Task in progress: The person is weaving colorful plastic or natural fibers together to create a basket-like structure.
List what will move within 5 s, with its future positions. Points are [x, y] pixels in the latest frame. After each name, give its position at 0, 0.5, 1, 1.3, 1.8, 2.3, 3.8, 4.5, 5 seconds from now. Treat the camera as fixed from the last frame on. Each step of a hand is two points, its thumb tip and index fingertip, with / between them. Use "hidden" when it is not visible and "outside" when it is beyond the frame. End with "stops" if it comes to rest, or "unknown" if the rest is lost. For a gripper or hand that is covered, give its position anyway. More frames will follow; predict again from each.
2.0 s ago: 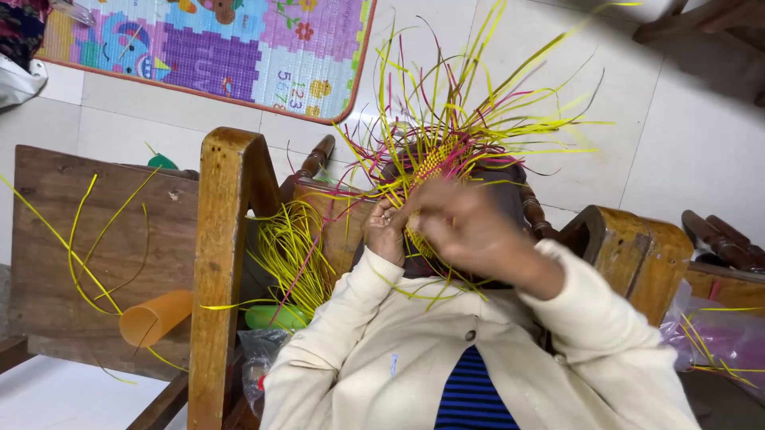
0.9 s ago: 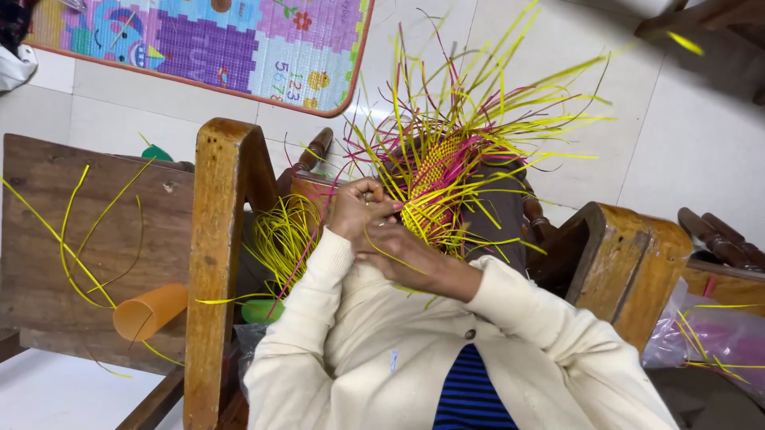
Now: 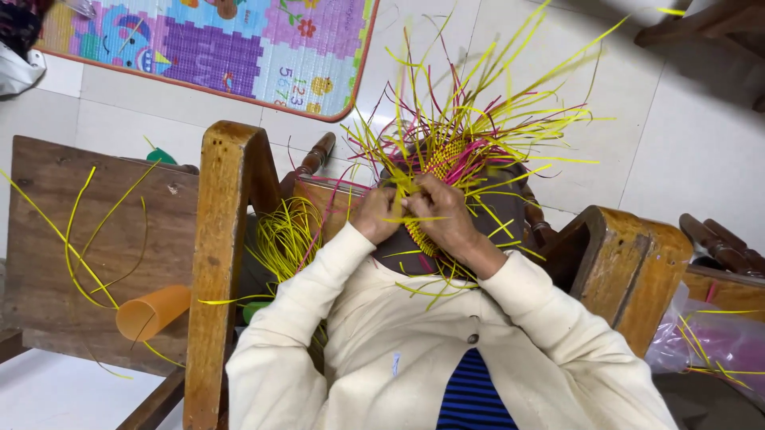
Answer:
left hand: [402, 200]/[404, 210] [402, 195]/[403, 204] [407, 207]/[412, 209] [404, 208]/[412, 206] [407, 205]/[410, 204] [406, 209]/[411, 203] [410, 200]/[412, 196] [415, 200]/[410, 191] [429, 199]/[422, 187]
right hand: [409, 197]/[412, 192] [405, 204]/[404, 209] [427, 192]/[427, 194] [409, 196]/[404, 196] [429, 217]/[416, 207] [410, 208]/[406, 200] [411, 173]/[408, 172] [428, 206]/[416, 198] [425, 199]/[419, 191]

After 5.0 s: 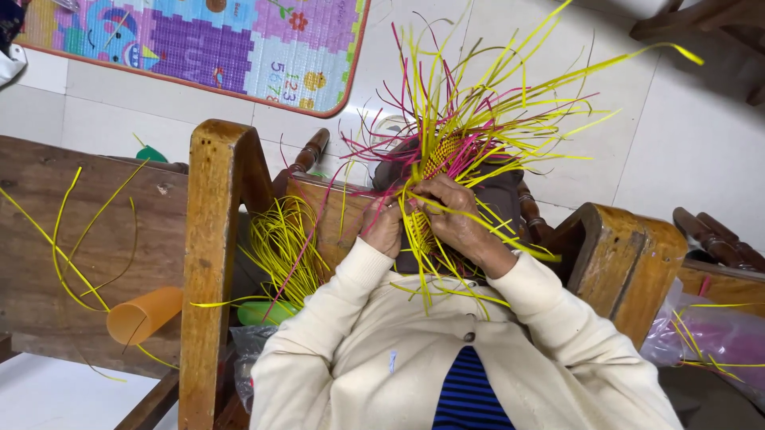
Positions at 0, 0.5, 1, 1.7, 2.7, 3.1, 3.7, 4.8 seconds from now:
left hand: [423, 197]/[416, 185] [413, 202]/[412, 190] [419, 199]/[419, 194] [414, 196]/[410, 187] [411, 195]/[401, 188] [403, 197]/[403, 200] [392, 182]/[399, 199] [403, 205]/[406, 207]
right hand: [419, 198]/[412, 190] [419, 198]/[417, 196] [437, 192]/[439, 200] [417, 180]/[403, 170] [352, 243]/[340, 245] [422, 210]/[410, 196] [420, 216]/[402, 215] [409, 197]/[407, 188]

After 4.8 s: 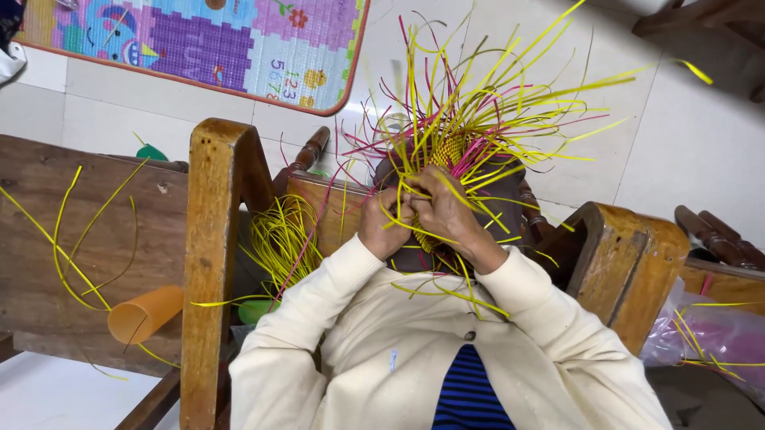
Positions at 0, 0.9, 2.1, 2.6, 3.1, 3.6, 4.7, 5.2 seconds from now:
left hand: [404, 204]/[407, 206] [408, 202]/[420, 199] [415, 192]/[418, 186] [411, 194]/[411, 195] [414, 195]/[413, 190] [415, 196]/[410, 192] [398, 176]/[404, 187] [411, 196]/[417, 197]
right hand: [410, 195]/[409, 186] [414, 214]/[408, 203] [416, 177]/[410, 172] [420, 238]/[422, 239] [416, 195]/[409, 185] [357, 231]/[357, 235] [405, 193]/[404, 193] [421, 188]/[413, 186]

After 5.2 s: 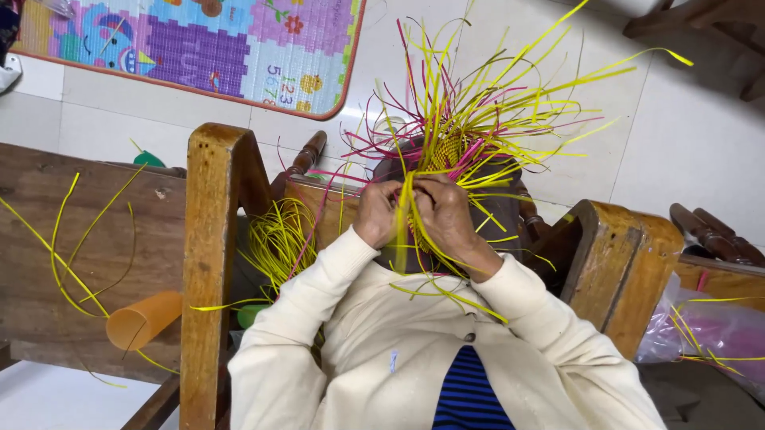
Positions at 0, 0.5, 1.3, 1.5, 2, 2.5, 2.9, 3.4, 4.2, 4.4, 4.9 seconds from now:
right hand: [418, 189]/[410, 186] [442, 194]/[434, 201] [452, 194]/[451, 193] [423, 193]/[421, 185] [419, 200]/[414, 187] [422, 197]/[417, 201] [411, 195]/[408, 185] [420, 200]/[409, 202] [409, 210]/[401, 205] [421, 216]/[427, 210] [397, 174]/[389, 178]

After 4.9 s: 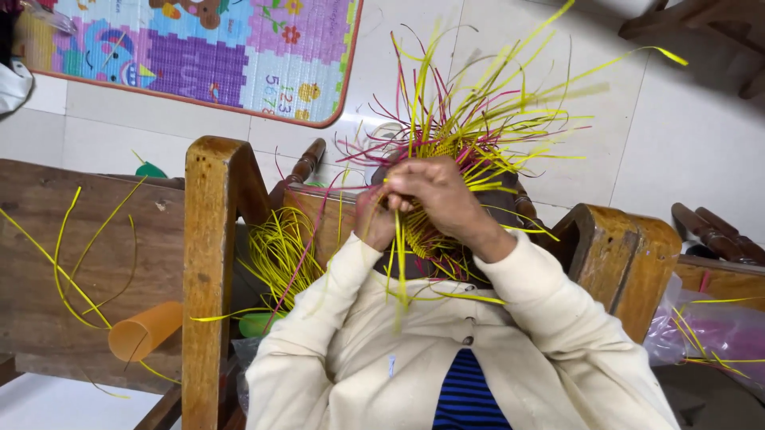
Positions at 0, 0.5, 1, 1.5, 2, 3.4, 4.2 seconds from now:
left hand: [399, 197]/[396, 200] [417, 195]/[413, 200] [406, 201]/[413, 202] [398, 189]/[397, 195] [404, 189]/[398, 197] [408, 191]/[412, 191] [405, 192]/[413, 190]
right hand: [390, 179]/[383, 183] [416, 212]/[414, 216] [416, 195]/[405, 189] [353, 232]/[347, 234] [400, 183]/[401, 186] [436, 185]/[431, 183] [406, 182]/[399, 182]

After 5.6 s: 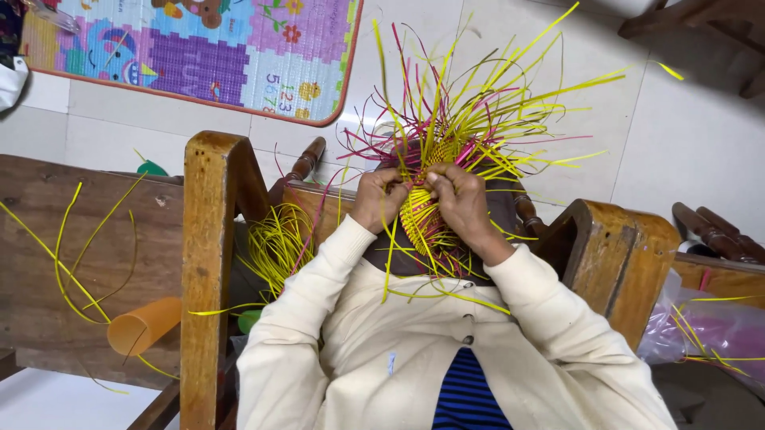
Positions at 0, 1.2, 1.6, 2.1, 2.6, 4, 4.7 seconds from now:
yellow and pink partly woven basket: [433, 183] [416, 186] [413, 185] [412, 185] [411, 187] [412, 189] [407, 186]
left hand: [411, 183]/[415, 185] [400, 224]/[401, 204] [382, 195]/[390, 196] [389, 200]/[384, 198] [380, 201]/[388, 200] [389, 188]/[386, 191] [380, 188]/[386, 187]
right hand: [432, 175]/[424, 174] [407, 197]/[407, 189] [407, 199]/[401, 190] [404, 203]/[400, 190] [404, 199]/[401, 190] [406, 195]/[403, 189] [405, 193]/[404, 189]

